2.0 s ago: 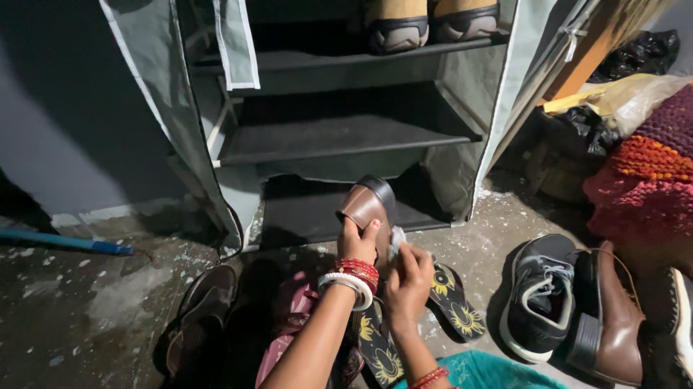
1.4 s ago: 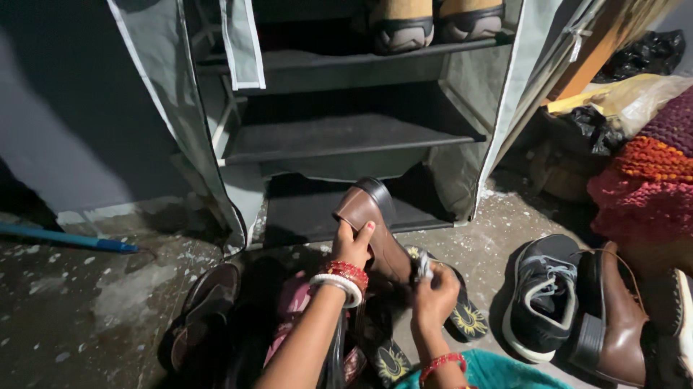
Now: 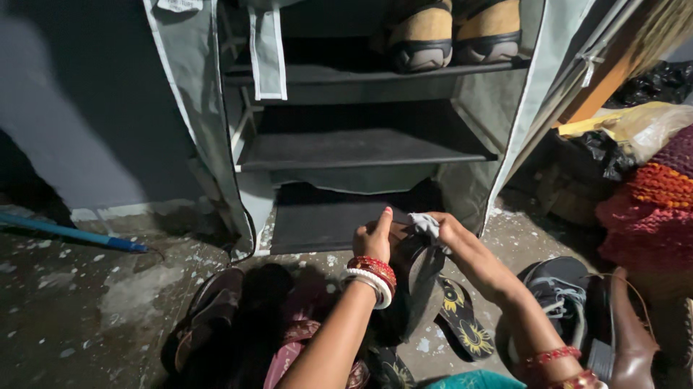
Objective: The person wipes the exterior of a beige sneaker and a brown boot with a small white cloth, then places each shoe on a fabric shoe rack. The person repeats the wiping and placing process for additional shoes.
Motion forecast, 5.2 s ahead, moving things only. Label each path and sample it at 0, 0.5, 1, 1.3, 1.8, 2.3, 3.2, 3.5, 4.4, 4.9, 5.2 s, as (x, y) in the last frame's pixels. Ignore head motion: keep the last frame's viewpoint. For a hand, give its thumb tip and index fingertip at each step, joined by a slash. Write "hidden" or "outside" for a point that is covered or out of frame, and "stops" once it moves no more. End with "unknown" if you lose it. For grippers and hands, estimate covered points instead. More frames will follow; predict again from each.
brown leather lace-up shoe: (414, 268) (405, 268) (391, 275) (396, 272) (400, 260) (388, 237) (373, 254) (376, 276) (385, 263) (400, 233) (379, 275)
small white cloth: (426, 225) (432, 235) (422, 271) (419, 239) (422, 215) (411, 259) (417, 277) (406, 245) (421, 240) (457, 223) (441, 241)
left hand: (387, 209)/(392, 225) (376, 208)/(379, 230) (347, 212)/(358, 226) (355, 213)/(360, 224) (366, 212)/(370, 223) (380, 213)/(377, 208) (344, 220)/(344, 223) (341, 239)/(335, 247) (363, 280)/(355, 255) (399, 249)/(382, 233) (382, 296)/(368, 284)
right hand: (442, 225)/(419, 218) (432, 237)/(416, 228) (430, 277)/(414, 267) (434, 266)/(421, 249) (441, 244)/(427, 213) (419, 276)/(417, 255) (418, 283)/(420, 272) (416, 258)/(410, 245) (429, 249)/(423, 239) (457, 232)/(455, 222) (446, 250)/(445, 242)

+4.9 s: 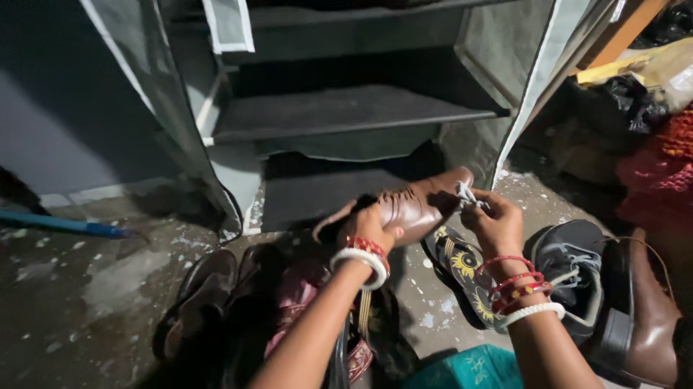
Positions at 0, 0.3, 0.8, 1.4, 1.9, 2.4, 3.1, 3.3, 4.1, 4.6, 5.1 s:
brown leather lace-up shoe: (403, 210) (381, 257) (377, 264) (376, 262) (383, 266) (374, 262) (384, 265) (382, 265) (385, 268) stops
small white cloth: (468, 196) (449, 217) (392, 250) (395, 249) (403, 249) (412, 244) (423, 238) (419, 235) (399, 223) (383, 218) (377, 233)
left hand: (402, 228)/(383, 210) (385, 279)/(369, 266) (379, 283)/(376, 272) (383, 284)/(376, 272) (398, 305)/(372, 255) (396, 305)/(374, 267) (400, 305)/(377, 269) (396, 304)/(377, 269) (391, 296)/(380, 273) stops
right hand: (468, 206)/(465, 195) (455, 227)/(454, 217) (395, 277)/(394, 253) (400, 275)/(398, 251) (423, 270)/(412, 251) (410, 251)/(407, 234) (436, 255)/(436, 246) (422, 262)/(426, 255) (409, 227)/(414, 220) (395, 226)/(394, 225) (389, 241)/(385, 235)

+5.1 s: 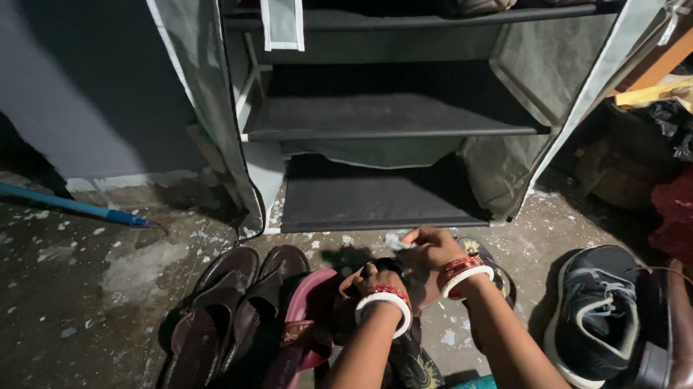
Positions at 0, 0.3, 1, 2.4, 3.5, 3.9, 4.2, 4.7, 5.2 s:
brown leather lace-up shoe: (401, 283) (398, 276) (396, 275) (410, 159) (407, 156) (404, 149) (400, 142) (445, 112) (477, 104)
small white cloth: (397, 242) (407, 240) (427, 234) (456, 197) (485, 346) stops
left hand: (408, 311)/(397, 285) (414, 314)/(398, 282) (419, 302)/(396, 282) (430, 196)/(406, 195) (429, 177)/(405, 184) (432, 163)/(423, 180) (441, 149)/(437, 172) (530, 149)/(476, 149) (469, 152)/(403, 84)
right hand: (411, 252)/(406, 246) (429, 260)/(429, 259) (446, 240)/(446, 231) (458, 217)/(462, 196) (451, 245)/(453, 185) (441, 282)/(449, 173) (422, 315)/(450, 172) (434, 263)/(512, 151) (466, 229)/(558, 108)

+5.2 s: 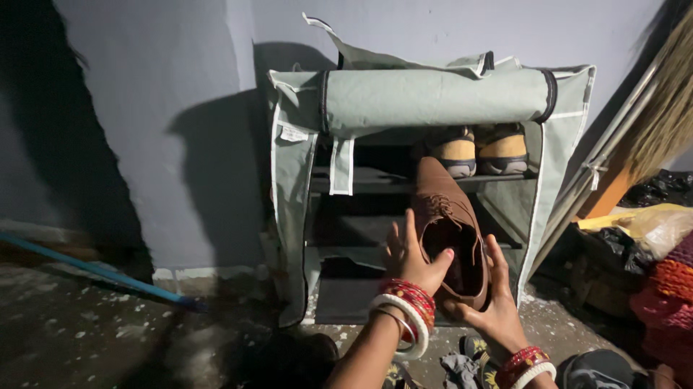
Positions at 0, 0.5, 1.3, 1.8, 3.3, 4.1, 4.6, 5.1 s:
brown leather lace-up shoe: (448, 229) (425, 213) (418, 191) (431, 165) (410, 152) (397, 155) (393, 168) (393, 168)
left hand: (448, 256)/(406, 214) (429, 250)/(389, 218) (421, 212)/(385, 191) (427, 165)/(391, 161) (404, 165)/(394, 165) (394, 171)/(386, 171) (404, 175)/(395, 175) (444, 234)/(438, 232)
right hand: (446, 305)/(492, 235) (432, 283)/(472, 218) (412, 262)/(455, 201) (413, 212)/(456, 167) (402, 169)/(438, 135) (390, 172)/(420, 155) (403, 183)/(435, 149) (447, 254)/(453, 232)

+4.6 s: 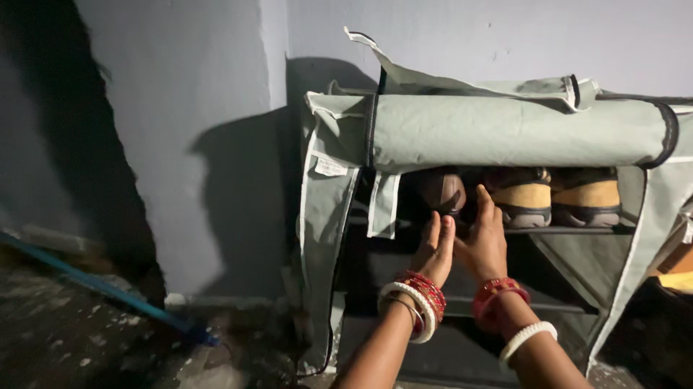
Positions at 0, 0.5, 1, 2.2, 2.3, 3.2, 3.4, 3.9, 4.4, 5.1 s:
left hand: (448, 218)/(433, 212) (496, 293)/(483, 284) (506, 366)/(508, 364) outside/(472, 377) outside/(474, 378) outside/(521, 372) outside/(534, 367) outside outside outside
right hand: (444, 224)/(484, 186) (497, 317)/(505, 288) outside/(515, 380) outside outside outside outside outside outside outside

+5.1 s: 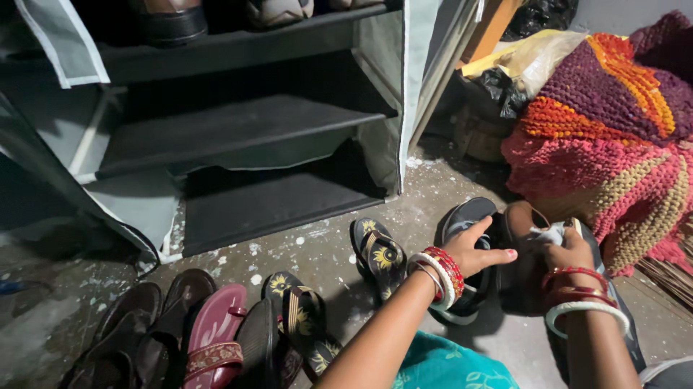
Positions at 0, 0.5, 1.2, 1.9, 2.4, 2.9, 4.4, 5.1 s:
small white cloth: (550, 233) (494, 184) (385, 200) (347, 181) (347, 188) (379, 208) (361, 193) (336, 183)
brown leather lace-up shoe: (525, 254) (469, 227) (355, 237) (336, 248) (328, 232) (335, 225) (339, 231) (333, 234)
left hand: (513, 258)/(484, 218) (478, 285)/(466, 189) (363, 264)/(346, 214) (353, 231)/(343, 185) (343, 198)/(313, 156) (356, 214)/(318, 165) (354, 237)/(336, 162) (341, 224)/(328, 166)
right hand: (544, 245)/(549, 236) (482, 196)/(480, 189) (382, 209)/(374, 201) (342, 201)/(336, 178) (354, 207)/(356, 178) (381, 221)/(376, 209) (362, 200)/(357, 176) (343, 197)/(348, 187)

